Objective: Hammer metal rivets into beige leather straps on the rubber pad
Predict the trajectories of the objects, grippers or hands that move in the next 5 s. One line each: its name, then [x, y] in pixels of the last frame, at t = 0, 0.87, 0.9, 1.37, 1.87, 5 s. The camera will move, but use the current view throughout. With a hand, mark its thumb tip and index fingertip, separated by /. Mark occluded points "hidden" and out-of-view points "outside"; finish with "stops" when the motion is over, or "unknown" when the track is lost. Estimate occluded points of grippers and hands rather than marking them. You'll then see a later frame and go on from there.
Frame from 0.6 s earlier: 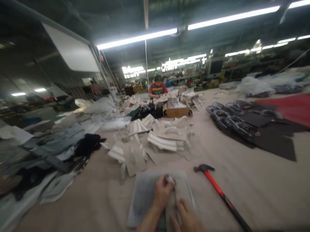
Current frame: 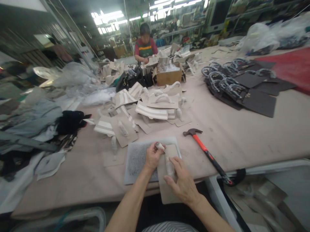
red-handled claw hammer: [206, 151] [203, 156] [203, 155] [199, 144] [216, 138] [205, 154]
metal rivet punch: [159, 146] [163, 147] [164, 148] [167, 150] [165, 149] hidden
beige leather panel with strap: [114, 148] [114, 148] [114, 148] [114, 148] [114, 148] [148, 154]
left hand: [165, 147]/[163, 145] [167, 151]/[166, 147] [167, 151]/[167, 148] [168, 153]/[169, 149] [167, 153]/[169, 150] [152, 150]/[153, 147]
right hand: [166, 174]/[170, 159] [198, 154]/[198, 153] [197, 153]/[197, 153] [195, 151]/[201, 158] [200, 152]/[202, 159] [156, 149]/[156, 132]

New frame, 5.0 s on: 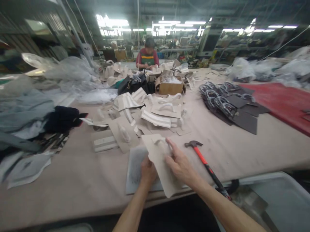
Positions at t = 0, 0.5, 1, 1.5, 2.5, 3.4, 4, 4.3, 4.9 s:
red-handled claw hammer: [204, 162] [204, 162] [204, 162] [206, 164] [208, 160] [231, 167] [231, 167] [231, 167] [212, 165]
metal rivet punch: hidden [160, 151] [169, 151] [169, 150] [172, 155] [172, 153] [160, 144] [170, 150] [169, 151]
beige leather panel with strap: [163, 161] [175, 176] [177, 177] [179, 180] [179, 183] [180, 181] [181, 178] [176, 181] [177, 184]
left hand: [157, 157]/[156, 154] [165, 152]/[163, 150] [173, 152]/[172, 151] [173, 153]/[173, 151] [173, 158]/[175, 155] [175, 158]/[175, 156] [165, 146]/[161, 143] [176, 154]/[172, 149] [174, 154]/[171, 152]
right hand: [167, 156]/[166, 139] [176, 177]/[174, 164] [174, 178]/[174, 172] [204, 166]/[207, 164] [205, 162]/[210, 168] [192, 169]/[186, 159] [179, 172]/[180, 168] [170, 178]/[173, 174] [199, 164]/[203, 163]

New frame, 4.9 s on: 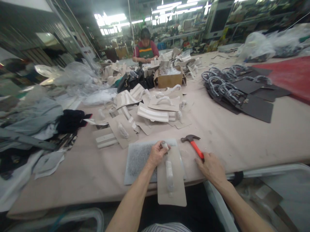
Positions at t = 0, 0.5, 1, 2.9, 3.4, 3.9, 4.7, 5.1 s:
red-handled claw hammer: [202, 157] [201, 167] [196, 155] stops
metal rivet punch: [164, 145] [166, 148] [167, 151] hidden [152, 149] [152, 149] [150, 148] [164, 146]
beige leather panel with strap: [182, 119] [182, 119] [182, 119] [182, 119] [182, 119] [178, 117] [173, 169] [173, 172]
left hand: [169, 148]/[167, 145] [168, 152]/[169, 149] [168, 154]/[170, 152] unknown
right hand: [198, 157]/[202, 156] [194, 156]/[196, 159] [192, 151]/[198, 159] unknown

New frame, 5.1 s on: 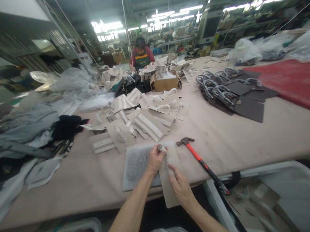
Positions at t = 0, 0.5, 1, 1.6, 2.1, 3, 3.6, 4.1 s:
red-handled claw hammer: [201, 161] [201, 161] [201, 161] [194, 147] [216, 135] [201, 159] stops
metal rivet punch: [161, 149] [161, 149] [162, 150] [167, 151] [166, 152] [166, 151] [155, 144] [162, 150]
beige leather panel with strap: [171, 175] [172, 178] [172, 178] [172, 178] [172, 177] [173, 180] [177, 180] [171, 181]
left hand: [167, 151]/[164, 147] [165, 150]/[164, 148] [166, 152]/[165, 149] [168, 156]/[169, 155] [168, 156]/[170, 154] [169, 156]/[168, 154] [160, 146]/[158, 144] [166, 153]/[165, 150]
right hand: [170, 174]/[167, 165] [185, 164]/[185, 158] [202, 163]/[202, 163] [194, 151]/[197, 159] [208, 146]/[208, 150] [179, 172]/[170, 165] [171, 169]/[171, 160] [177, 164]/[178, 158]

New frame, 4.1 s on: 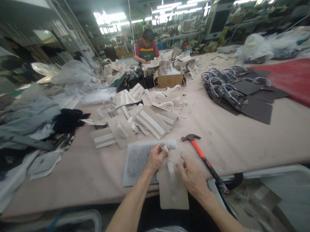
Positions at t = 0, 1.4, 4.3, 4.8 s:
red-handled claw hammer: [203, 158] [195, 166] hidden [203, 155]
metal rivet punch: [164, 148] [169, 155] hidden [141, 150]
beige leather panel with strap: [153, 123] [153, 123] hidden [169, 164]
left hand: [168, 151]/[168, 148] [170, 158]/[172, 157] unknown
right hand: [179, 163]/[181, 157] [197, 167]/[204, 175] unknown

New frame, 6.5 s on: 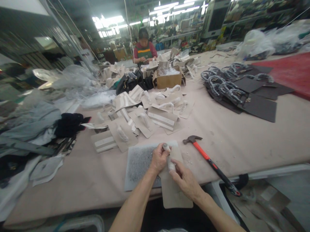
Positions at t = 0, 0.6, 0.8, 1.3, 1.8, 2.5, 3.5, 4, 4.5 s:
red-handled claw hammer: [208, 159] [208, 159] [207, 162] [197, 157] [195, 163] [209, 161] [209, 161] [209, 161] [206, 160]
beige leather panel with strap: [174, 177] [175, 178] [176, 178] [176, 179] [176, 179] [175, 180] [173, 178] [170, 181] [170, 181]
right hand: [171, 171]/[170, 162] [208, 161]/[210, 160] [202, 164]/[202, 162] [196, 159]/[201, 165] [195, 162]/[200, 169] [176, 184]/[170, 180] [172, 170]/[172, 171] [184, 163]/[184, 161] [206, 161]/[207, 162]

